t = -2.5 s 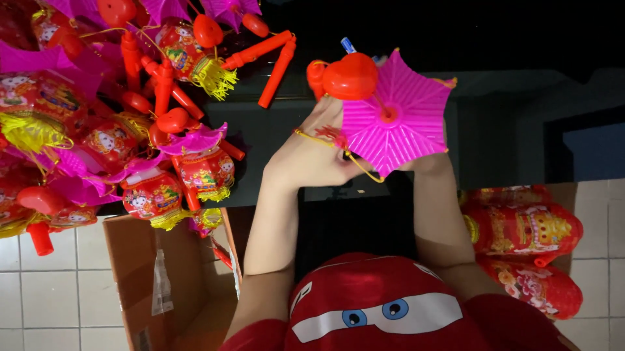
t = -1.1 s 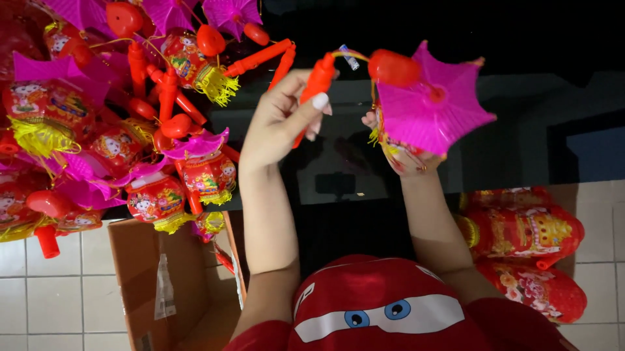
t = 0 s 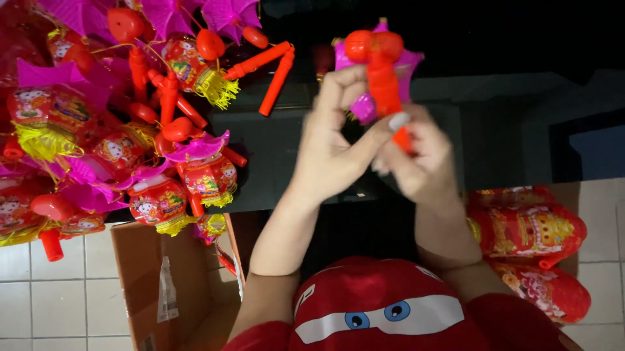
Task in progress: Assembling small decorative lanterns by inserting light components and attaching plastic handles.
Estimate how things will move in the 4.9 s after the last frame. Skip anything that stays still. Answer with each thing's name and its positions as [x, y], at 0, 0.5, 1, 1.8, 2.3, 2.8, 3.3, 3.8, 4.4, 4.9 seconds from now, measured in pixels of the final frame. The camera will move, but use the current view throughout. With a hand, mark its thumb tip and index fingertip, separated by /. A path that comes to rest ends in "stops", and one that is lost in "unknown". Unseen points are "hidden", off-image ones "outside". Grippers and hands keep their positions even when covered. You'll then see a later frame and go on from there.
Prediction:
red lantern with pink roof: [371, 86] [371, 128] [373, 112] [375, 107] [360, 93] [315, 111] [331, 96] [307, 103] [287, 79] [287, 79]
red plastic handle tube: [389, 99] [433, 57] [471, 41] [474, 38] [474, 46] [560, 119] [458, 71] [374, 93] [377, 96] [381, 107]
left hand: [393, 114]/[375, 71] [369, 171]/[335, 64] [391, 165]/[386, 113] [332, 156]/[312, 61] [371, 145]/[326, 68] [351, 131]/[303, 126] [366, 137]/[312, 89] [336, 123]/[281, 99] [368, 73]/[378, 55] [359, 87]/[368, 76]
right hand: [382, 139]/[384, 115] [431, 95]/[425, 60] [480, 52]/[459, 22] [478, 54]/[458, 21] [471, 74]/[465, 43] [510, 150]/[508, 111] [463, 98]/[466, 76] [387, 93]/[366, 93] [394, 112]/[381, 115] [396, 121]/[389, 129]

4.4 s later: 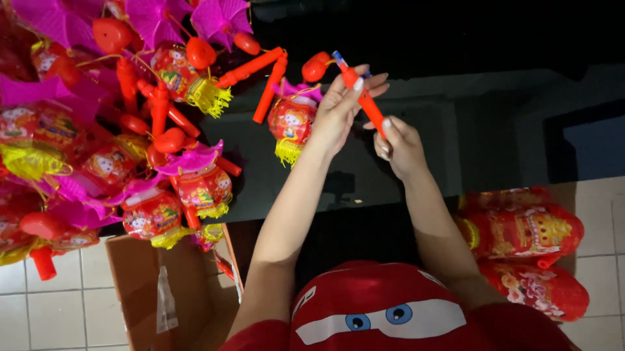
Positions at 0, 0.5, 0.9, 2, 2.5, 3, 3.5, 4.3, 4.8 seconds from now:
red plastic handle tube: [367, 105] [372, 116] [366, 116] [368, 117] [366, 117] [367, 117] [366, 115] [379, 114] [352, 110]
left hand: [358, 84]/[367, 65] [349, 97]/[357, 85] [345, 99]/[355, 88] [337, 100]/[348, 88] [335, 98]/[344, 85] [337, 98]/[346, 85] [337, 98]/[345, 84] [319, 87]/[335, 79] [355, 112]/[336, 99]
right hand: [385, 120]/[372, 123] [387, 129]/[381, 136] [393, 130]/[381, 147] [387, 135]/[386, 142] [376, 136]/[383, 135] [380, 135]/[386, 131] [379, 133]/[382, 121] [373, 133]/[385, 115] [380, 93]/[384, 80]

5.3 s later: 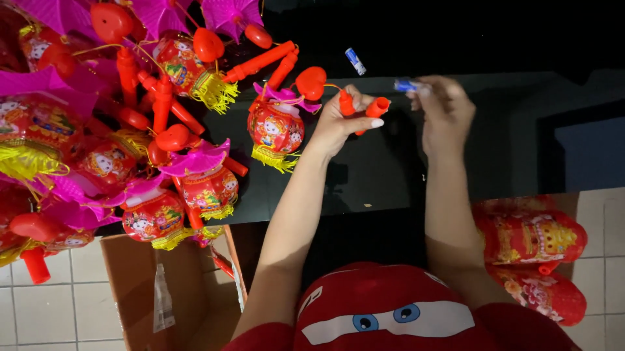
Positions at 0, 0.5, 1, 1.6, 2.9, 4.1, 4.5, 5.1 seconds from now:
red plastic handle tube: [372, 114] [371, 116] [369, 114] [368, 112] [374, 125] [373, 138] stops
blue and white battery: [355, 61] [355, 61] [355, 61] [394, 78] [360, 98] hidden hidden hidden
blue and white battery: [407, 86] [394, 98] hidden hidden hidden hidden hidden hidden
left hand: [378, 123]/[354, 109] [382, 127]/[356, 111] [376, 124]/[353, 109] [375, 121]/[352, 106] [348, 87]/[364, 88] [348, 108]/[348, 95] [349, 110]/[351, 93] [359, 117]/[362, 100]
right hand: [416, 86]/[422, 80] [399, 92]/[397, 80] [377, 55]/[377, 43] [398, 71]/[407, 56] [371, 138]/[370, 116] [374, 149]/[383, 137] stops

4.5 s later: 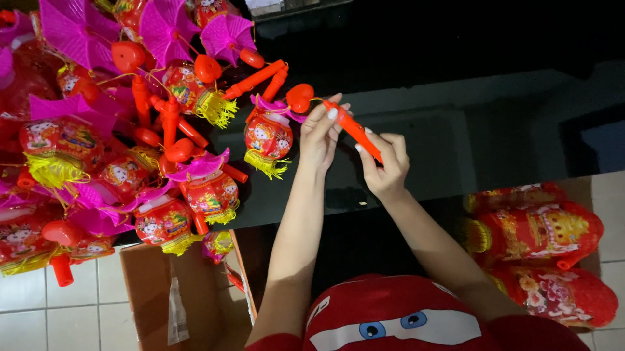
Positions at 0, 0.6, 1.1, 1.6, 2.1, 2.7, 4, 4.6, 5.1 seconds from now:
red lantern with pink roof: [270, 134] [270, 134] [270, 134] [277, 123] [280, 119] [280, 119] [287, 114] [287, 113] [294, 112]
red plastic handle tube: [357, 135] [361, 137] [360, 137] [366, 138] [370, 134] [367, 134] [369, 133] [365, 138] [366, 138]
left hand: [334, 111]/[335, 96] [343, 116]/[345, 101] [344, 117]/[344, 103] [351, 121]/[351, 104] [356, 119]/[354, 99] [352, 118]/[351, 105] [358, 118]/[357, 101] [357, 120]/[357, 103] [361, 124]/[362, 107]
right hand: [358, 144]/[366, 132] [360, 148]/[367, 133] [357, 148]/[366, 131] [360, 146]/[372, 133] [367, 141]/[376, 134] [370, 143]/[374, 133] [366, 144]/[372, 133] [369, 140]/[362, 136] [373, 136]/[360, 144]

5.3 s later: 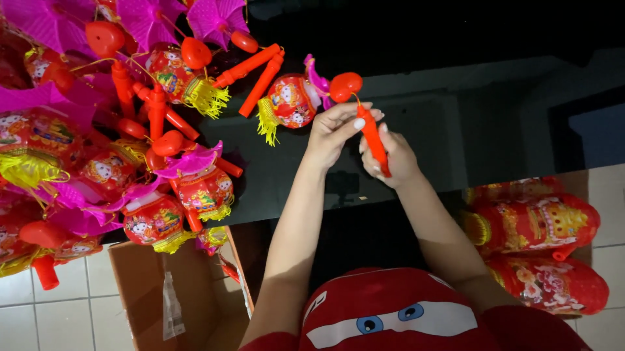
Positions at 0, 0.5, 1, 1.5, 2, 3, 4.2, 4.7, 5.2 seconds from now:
red lantern with pink roof: [295, 100] [321, 102] [307, 78] [319, 83] [327, 84] [329, 86] [324, 87] [317, 89] [325, 91]
red plastic handle tube: [374, 142] [384, 139] [386, 115] [369, 120] [391, 100] [396, 99] [386, 98] [378, 101] [390, 100]
left hand: [367, 122]/[368, 103] [343, 143]/[313, 80] [331, 113]/[287, 64] [331, 119]/[307, 74] [338, 118]/[301, 65] [339, 116]/[303, 66] [337, 119]/[315, 75] [324, 115]/[311, 81] [332, 122]/[319, 79]
right hand: [382, 125]/[362, 148] [390, 122]/[367, 141] [394, 111]/[377, 105] [377, 116]/[360, 117] [361, 103]/[362, 103] [367, 97]/[368, 97] [364, 106]/[367, 102] [355, 109]/[362, 123] [362, 102]/[385, 74]

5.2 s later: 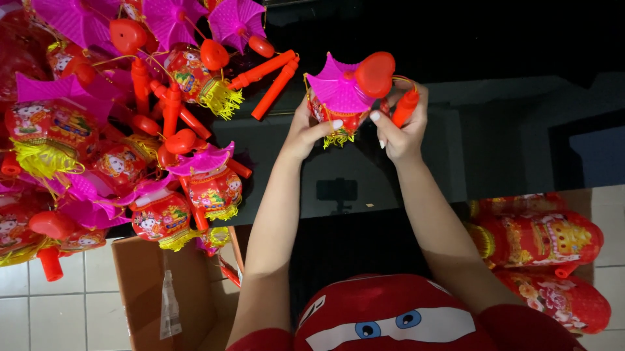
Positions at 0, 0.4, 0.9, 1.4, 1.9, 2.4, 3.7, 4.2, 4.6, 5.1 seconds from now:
red lantern with pink roof: [340, 98] [338, 99] [385, 82] [374, 85] [377, 100] [364, 113] [359, 103] [363, 91] [374, 84] [390, 76]
red plastic handle tube: [403, 109] [384, 113] [416, 104] [408, 103] [393, 129] hidden [392, 122] [397, 115] [400, 117] [410, 110]
left hand: [344, 128]/[334, 86] [344, 134]/[318, 83] [320, 102]/[329, 100] [323, 108]/[324, 103] [310, 102]/[309, 71] [307, 98]/[315, 79] [323, 105]/[323, 94] [364, 158]/[348, 87] [347, 120]/[359, 123] [353, 121]/[337, 92]
right hand: [375, 109]/[399, 83] [349, 139]/[372, 81] [382, 122]/[385, 100] [375, 125]/[379, 104] [383, 138]/[378, 108] [376, 152]/[371, 118] [366, 142]/[368, 117] [362, 132]/[369, 118] [369, 128]/[374, 115] [380, 119]/[383, 92]

